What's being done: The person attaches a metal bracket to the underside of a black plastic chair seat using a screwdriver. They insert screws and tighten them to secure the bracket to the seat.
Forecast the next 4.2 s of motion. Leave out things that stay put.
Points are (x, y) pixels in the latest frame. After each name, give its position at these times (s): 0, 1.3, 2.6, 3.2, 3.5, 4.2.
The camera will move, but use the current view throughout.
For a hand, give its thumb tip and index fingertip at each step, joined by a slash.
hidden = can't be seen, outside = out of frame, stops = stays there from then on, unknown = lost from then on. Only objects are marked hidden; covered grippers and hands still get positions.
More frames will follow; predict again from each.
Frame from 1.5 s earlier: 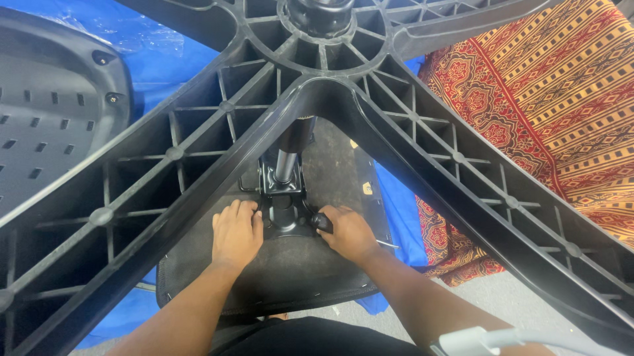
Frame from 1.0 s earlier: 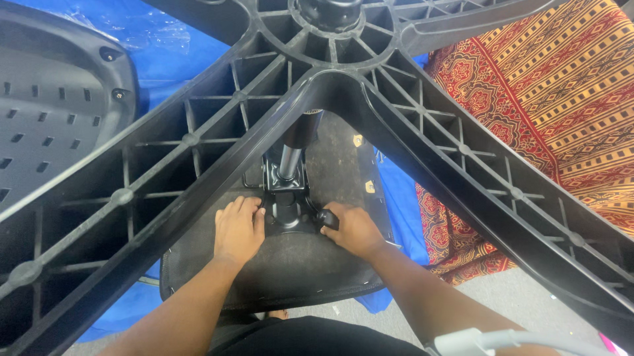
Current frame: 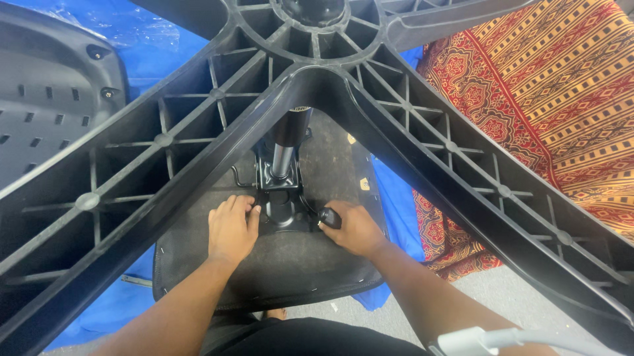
black-handled screwdriver: (328, 218) (351, 187) (355, 183) (349, 187) stops
left hand: (258, 208)/(253, 202) (319, 224)/(317, 216) (322, 224)/(320, 215) stops
right hand: (322, 227)/(325, 215) (358, 168)/(360, 153) (346, 182)/(350, 159) (351, 190)/(351, 152) (348, 184)/(347, 155) (357, 184)/(353, 158)

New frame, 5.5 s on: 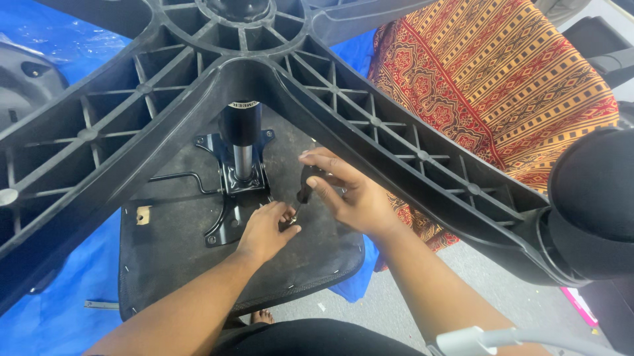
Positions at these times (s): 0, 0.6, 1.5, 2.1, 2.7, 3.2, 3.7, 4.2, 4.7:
black-handled screwdriver: (308, 184) (309, 184) (311, 184) (310, 187) (328, 173) (335, 174) (332, 178) (324, 178) (325, 184)
right hand: (311, 185)/(304, 160) (313, 187)/(306, 160) (313, 189)/(309, 159) (317, 194)/(309, 162) (353, 169)/(354, 157) (367, 168)/(366, 165) (356, 173)/(360, 164) (338, 171)/(344, 162) (333, 177)/(336, 155)

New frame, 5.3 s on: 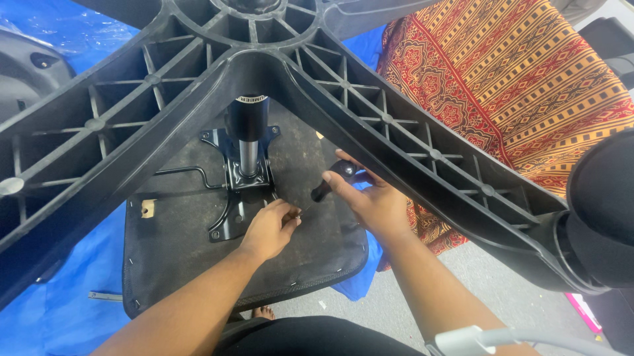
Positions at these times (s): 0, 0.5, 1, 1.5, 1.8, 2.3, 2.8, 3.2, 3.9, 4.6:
black-handled screwdriver: (329, 183) (328, 184) (326, 183) (319, 188) (317, 189) (309, 188) (305, 201) (309, 201) (314, 197) (313, 192)
left hand: (298, 221)/(297, 215) (298, 222)/(298, 216) (299, 223)/(299, 216) (298, 225)/(298, 218) (304, 227)/(300, 207) (314, 209)/(302, 198) (309, 216)/(304, 206) (304, 223)/(301, 209) (300, 226)/(298, 222) (303, 228)/(299, 219)
right hand: (327, 181)/(338, 155) (324, 179)/(335, 156) (329, 182)/(328, 149) (327, 193)/(315, 158) (316, 195)/(316, 165) (308, 192)/(312, 156) (311, 200)/(301, 178) (317, 200)/(304, 177) (321, 200)/(311, 175) (323, 199)/(310, 168)

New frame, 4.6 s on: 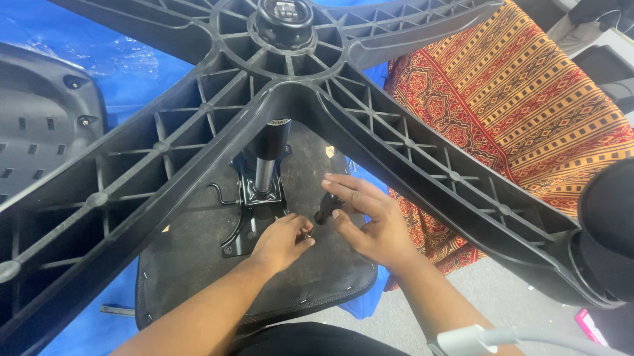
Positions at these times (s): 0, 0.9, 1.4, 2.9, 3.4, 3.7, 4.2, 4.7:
right hand: (337, 214)/(325, 184) (319, 216)/(321, 179) (325, 212)/(318, 181) (344, 211)/(335, 181) (343, 215)/(328, 187) (343, 216)/(332, 191) (335, 214)/(342, 183) (347, 210)/(342, 177)

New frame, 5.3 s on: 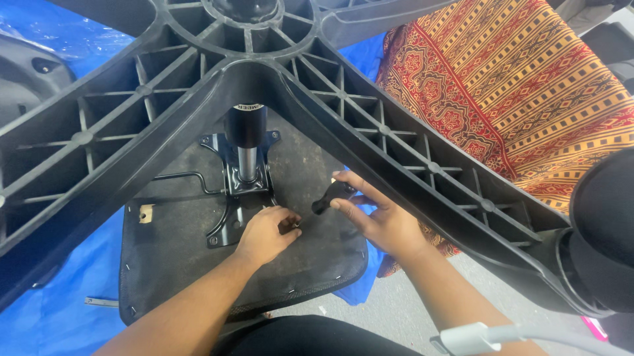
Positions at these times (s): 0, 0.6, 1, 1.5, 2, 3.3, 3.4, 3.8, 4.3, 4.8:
black-handled screwdriver: (330, 198) (323, 197) (327, 200) (320, 192) (320, 191) (315, 199) (316, 199) (317, 200) (319, 195) (319, 195)
left hand: (297, 233)/(295, 222) (292, 231)/(295, 212) (291, 198)/(310, 185) (309, 216)/(311, 196) (314, 215)/(311, 197) (312, 220)/(322, 198) (310, 221)/(320, 200) (302, 212)/(322, 201) (306, 213)/(317, 197) (306, 212)/(317, 197)
right hand: (335, 209)/(337, 176) (336, 197)/(329, 164) (330, 209)/(333, 177) (314, 188)/(324, 158) (328, 199)/(320, 170) (327, 206)/(313, 178) (327, 205)/(314, 178) (326, 203)/(318, 179) (326, 197)/(319, 172) (327, 197)/(319, 173)

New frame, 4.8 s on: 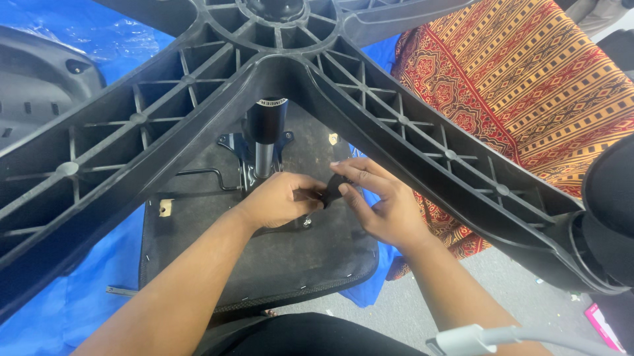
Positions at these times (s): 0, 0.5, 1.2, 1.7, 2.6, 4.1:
black-handled screwdriver: (333, 190) (330, 192) (331, 194) (330, 193) (332, 194) (322, 199)
left hand: (319, 207)/(330, 192) (317, 205)/(332, 191) (319, 212)/(328, 194) (321, 212)/(329, 192) (318, 211)/(329, 196) (330, 215)/(326, 194)
right hand: (341, 191)/(334, 167) (332, 195)/(328, 174) (335, 198)/(327, 178) (337, 198)/(328, 177) (343, 202)/(329, 175) (335, 207)/(330, 183)

